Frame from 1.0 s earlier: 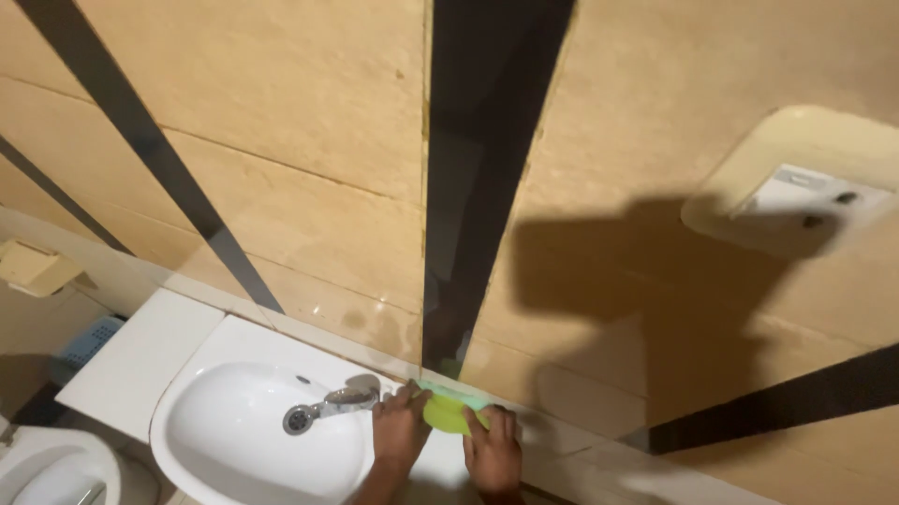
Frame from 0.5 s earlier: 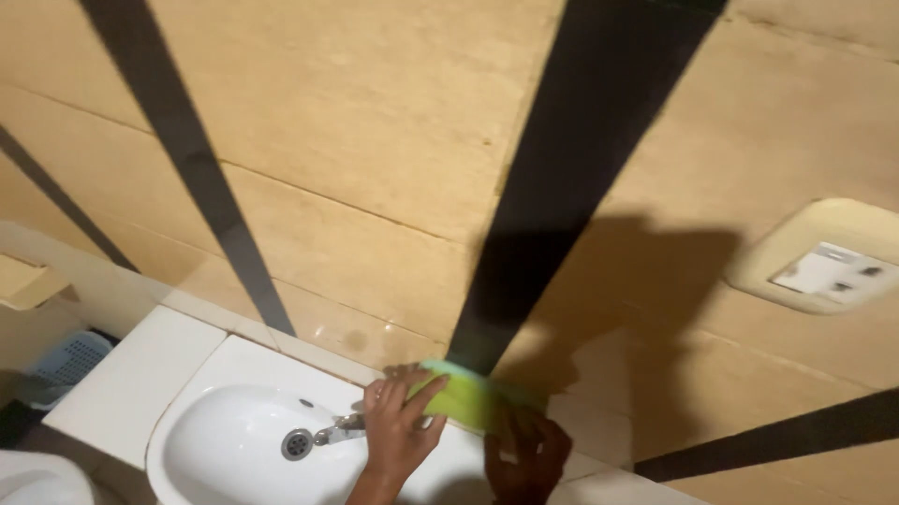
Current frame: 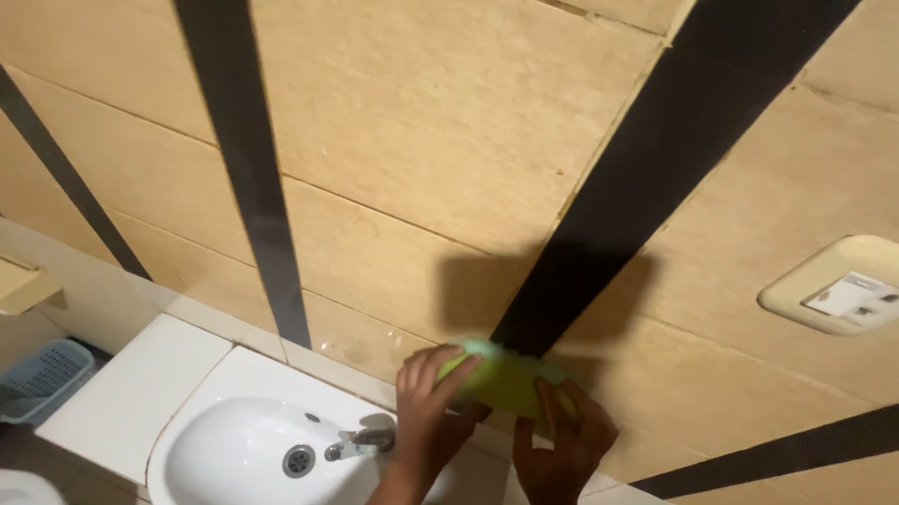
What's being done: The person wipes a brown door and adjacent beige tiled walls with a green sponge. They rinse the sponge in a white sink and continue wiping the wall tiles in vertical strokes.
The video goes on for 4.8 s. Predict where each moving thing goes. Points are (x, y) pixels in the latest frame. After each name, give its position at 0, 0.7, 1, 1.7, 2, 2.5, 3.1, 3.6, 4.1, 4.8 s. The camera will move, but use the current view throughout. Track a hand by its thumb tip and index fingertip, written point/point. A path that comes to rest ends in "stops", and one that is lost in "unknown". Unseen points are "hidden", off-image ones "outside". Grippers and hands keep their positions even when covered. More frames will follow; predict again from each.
green sponge: (508, 382) (470, 336) (447, 347) (366, 298) (380, 246) (414, 288) (442, 282) (403, 253) (386, 253) (378, 253)
left hand: (476, 398)/(477, 356) (420, 350)/(424, 300) (397, 357)/(402, 313) (312, 312)/(311, 260) (316, 281)/(310, 211) (351, 305)/(343, 247) (386, 299)/(376, 243) (348, 270)/(343, 214) (331, 280)/(326, 215) (329, 282)/(328, 224)
right hand: (529, 414)/(543, 382) (488, 370)/(502, 337) (465, 383)/(480, 348) (398, 336)/(403, 297) (417, 302)/(431, 254) (465, 337)/(474, 293) (473, 331)/(488, 279) (431, 302)/(443, 253) (406, 301)/(423, 255) (400, 301)/(416, 256)

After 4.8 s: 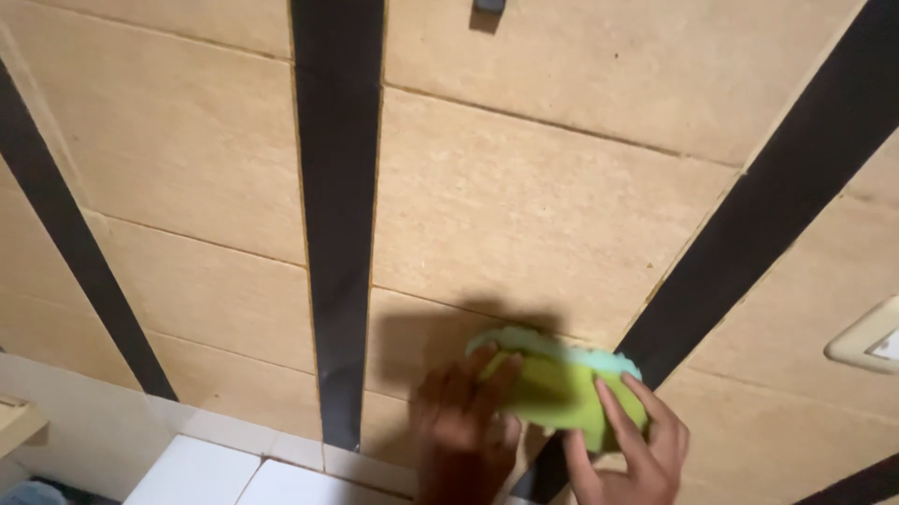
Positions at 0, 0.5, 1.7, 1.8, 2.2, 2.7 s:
green sponge: (555, 386) (548, 413) (549, 415) (540, 421) (533, 424) (547, 424)
left hand: (506, 421)/(514, 363) (508, 435)/(506, 381) (504, 437)/(502, 390) (497, 442)/(498, 394) (488, 440)/(489, 392) (492, 452)/(496, 396)
right hand: (573, 432)/(597, 387) (568, 455)/(582, 409) (562, 448)/(575, 413) (556, 453)/(569, 418) (545, 457)/(561, 419) (555, 467)/(576, 421)

